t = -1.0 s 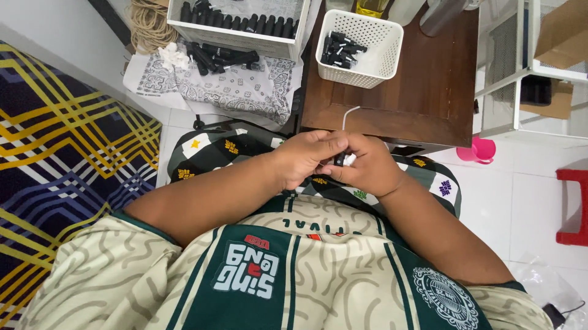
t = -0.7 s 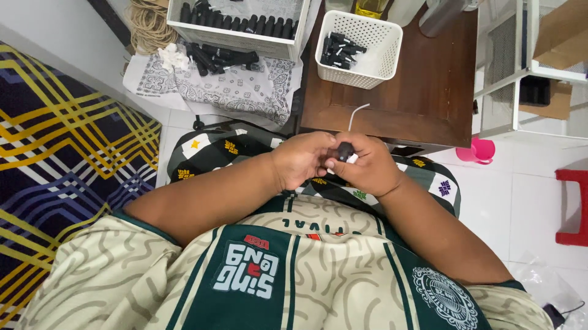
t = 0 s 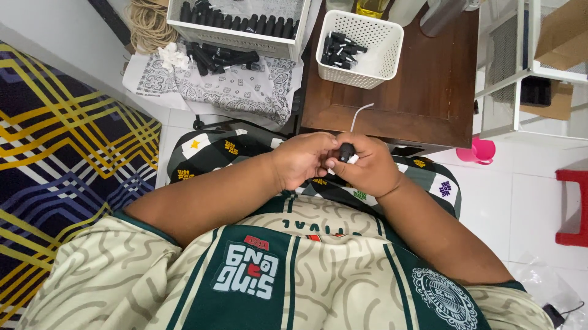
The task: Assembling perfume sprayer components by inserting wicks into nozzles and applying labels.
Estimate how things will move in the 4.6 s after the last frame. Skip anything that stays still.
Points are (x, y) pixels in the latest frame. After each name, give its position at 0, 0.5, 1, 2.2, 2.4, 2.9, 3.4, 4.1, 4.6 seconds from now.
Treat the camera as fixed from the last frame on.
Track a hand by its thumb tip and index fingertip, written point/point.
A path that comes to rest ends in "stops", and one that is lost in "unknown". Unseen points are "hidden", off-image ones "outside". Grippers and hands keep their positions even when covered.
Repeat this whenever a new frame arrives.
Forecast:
black sprayer nozzle with clear dip tube: (347, 149) (346, 150) (340, 150) (305, 131) (304, 130) (313, 132) (312, 133) (309, 134) (304, 134)
small white tissue wad: (353, 159) (352, 158) (346, 160) (306, 122) (306, 120) (313, 122) (310, 129) (329, 116) (347, 108)
left hand: (336, 142)/(340, 148) (338, 143)/(336, 149) (333, 137)/(336, 149) (304, 128)/(308, 138) (304, 125)/(308, 137) (314, 130)/(314, 139) (312, 138)/(310, 145) (308, 134)/(311, 140) (303, 134)/(307, 141)
right hand: (326, 159)/(332, 146) (325, 161)/(331, 141) (320, 162)/(323, 146) (305, 132)/(302, 115) (305, 129)/(302, 115) (319, 118)/(317, 112) (317, 130)/(308, 122) (332, 115)/(328, 107) (349, 108)/(345, 98)

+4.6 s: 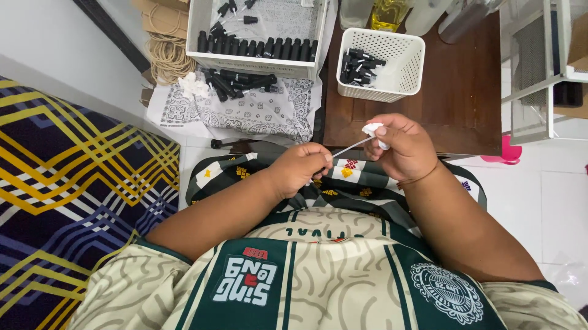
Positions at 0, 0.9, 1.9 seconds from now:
small white tissue wad: (375, 131) (331, 157) (348, 143)
left hand: (329, 157)/(334, 164) (324, 160)/(327, 162) (319, 166)/(320, 171)
right hand: (378, 132)/(373, 121) (330, 157)/(325, 147) (350, 136)/(345, 137)

